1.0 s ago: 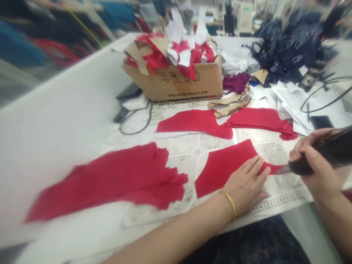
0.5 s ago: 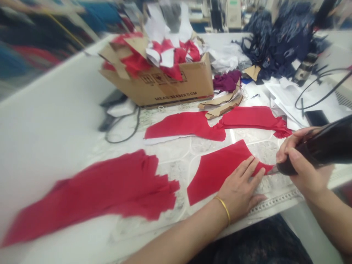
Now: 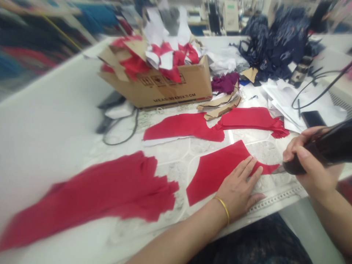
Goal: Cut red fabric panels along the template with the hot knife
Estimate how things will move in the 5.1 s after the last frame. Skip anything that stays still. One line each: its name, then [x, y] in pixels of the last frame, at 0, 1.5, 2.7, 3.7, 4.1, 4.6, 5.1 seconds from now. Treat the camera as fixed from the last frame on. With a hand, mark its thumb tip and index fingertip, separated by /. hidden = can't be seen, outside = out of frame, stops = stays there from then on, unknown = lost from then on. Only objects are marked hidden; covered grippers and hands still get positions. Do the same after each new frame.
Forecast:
black hot knife: [323, 148] hidden hidden [307, 112] stops
red fabric panel: [219, 169] [176, 170] [106, 193] [85, 196] stops
red fabric panel: [247, 119] [247, 119] [247, 119] [247, 120] [245, 121] [233, 164] [226, 179]
left hand: [266, 198]/[261, 168] [133, 157]/[134, 155] [103, 197]/[104, 181] [221, 126]/[222, 131] [224, 130]/[228, 133] [203, 170]/[194, 179] [187, 173]/[194, 168]

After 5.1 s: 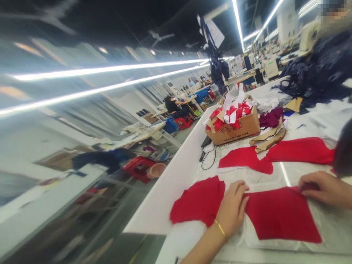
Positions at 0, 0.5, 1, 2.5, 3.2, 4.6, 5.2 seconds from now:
red fabric panel: [279, 213] [279, 209] [282, 210] [264, 219] stops
sheer red mesh panel: [245, 159] [245, 159] [245, 159] [245, 159] [245, 159] [241, 159] [238, 160]
left hand: [246, 199]/[251, 194] [255, 214]/[262, 208] [254, 214]/[261, 209] [259, 176]/[262, 174] [259, 174]/[262, 174] [260, 175]/[261, 170] [260, 171]/[263, 174]
right hand: [302, 189]/[301, 194] [301, 182]/[295, 177] [311, 171]/[306, 161] [291, 178]/[292, 174] [278, 169]/[273, 164] [267, 168]/[270, 172] [266, 170]/[269, 173]

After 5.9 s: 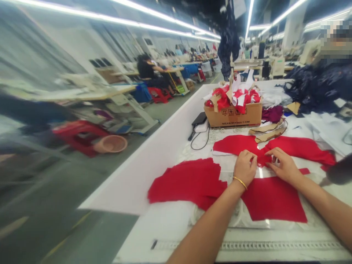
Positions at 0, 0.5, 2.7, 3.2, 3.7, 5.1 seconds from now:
black hot knife: [341, 172] [341, 172] [341, 172] [341, 172] [341, 172] [341, 137]
sheer red mesh panel: [238, 145] [237, 145] hidden hidden [291, 247] [277, 189]

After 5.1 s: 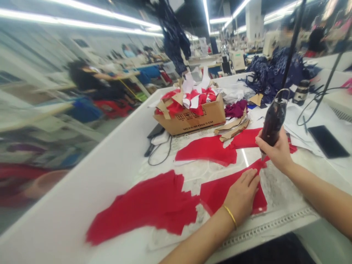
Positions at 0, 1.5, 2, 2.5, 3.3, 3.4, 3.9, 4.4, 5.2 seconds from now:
black hot knife: [273, 125] [288, 120] [289, 121] [286, 134] [279, 164] [279, 164] [265, 170] [234, 186] [166, 220]
left hand: [254, 186]/[261, 177] [274, 181]/[272, 163] [274, 179]/[271, 162] [261, 212]/[258, 183] [259, 204]/[256, 181] [259, 204]/[256, 181] [209, 210]/[229, 188] [203, 214]/[220, 196] [209, 212]/[222, 201]
right hand: [254, 137]/[265, 132] [268, 129]/[277, 123] [268, 129]/[276, 126] unknown

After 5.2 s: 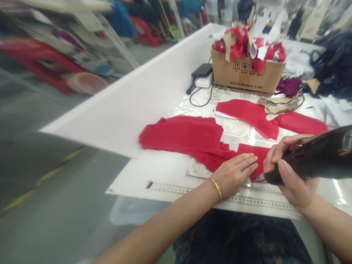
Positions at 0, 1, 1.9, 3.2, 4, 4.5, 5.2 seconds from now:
black hot knife: [316, 156] [337, 164] outside [292, 108] [285, 108] [283, 108] [286, 118]
left hand: [245, 169]/[258, 166] [245, 173]/[259, 174] [245, 174]/[257, 175] [252, 184]/[253, 166] [242, 173]/[241, 152] [248, 177]/[241, 157] [247, 178]/[241, 158]
right hand: [275, 161]/[283, 145] [304, 162]/[314, 150] [334, 167]/[344, 161] [260, 113]/[268, 107] [255, 112]/[262, 105] [253, 111]/[260, 104] [247, 127]/[257, 115]

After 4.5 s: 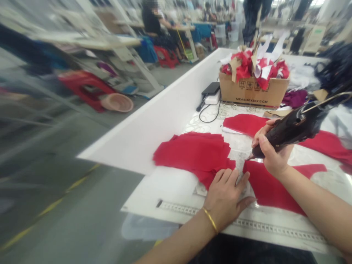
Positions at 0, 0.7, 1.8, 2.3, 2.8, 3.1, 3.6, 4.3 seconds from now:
black hot knife: [289, 130] [293, 141] [312, 157] [309, 166] [316, 175] [323, 140] [317, 134] [344, 137]
left hand: [256, 197]/[248, 174] [256, 200]/[248, 175] [243, 185]/[247, 173] [241, 185]/[246, 174] [242, 187]/[249, 177] [263, 198]/[270, 193] [266, 187]/[268, 180] [284, 189]/[288, 185]
right hand: [259, 134]/[265, 125] [253, 149]/[263, 137] [271, 161]/[279, 148] [272, 167]/[283, 157] [281, 175]/[292, 163] [288, 142]/[298, 132] [281, 137]/[289, 128] [306, 137]/[316, 129]

